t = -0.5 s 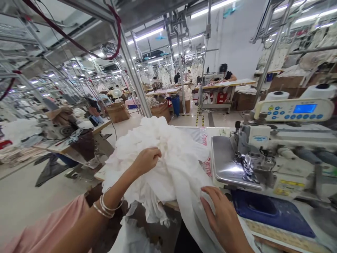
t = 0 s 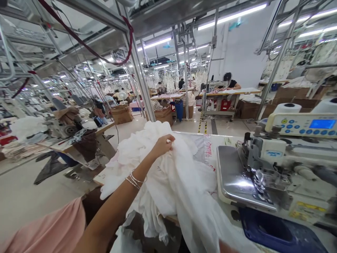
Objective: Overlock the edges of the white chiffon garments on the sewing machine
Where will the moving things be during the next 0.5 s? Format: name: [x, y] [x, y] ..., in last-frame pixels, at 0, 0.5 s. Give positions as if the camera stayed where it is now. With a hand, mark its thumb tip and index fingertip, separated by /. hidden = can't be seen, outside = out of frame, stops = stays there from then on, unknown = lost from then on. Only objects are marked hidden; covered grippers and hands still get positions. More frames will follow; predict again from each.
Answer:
left hand: [169, 144]/[175, 142] [187, 150]/[187, 149]

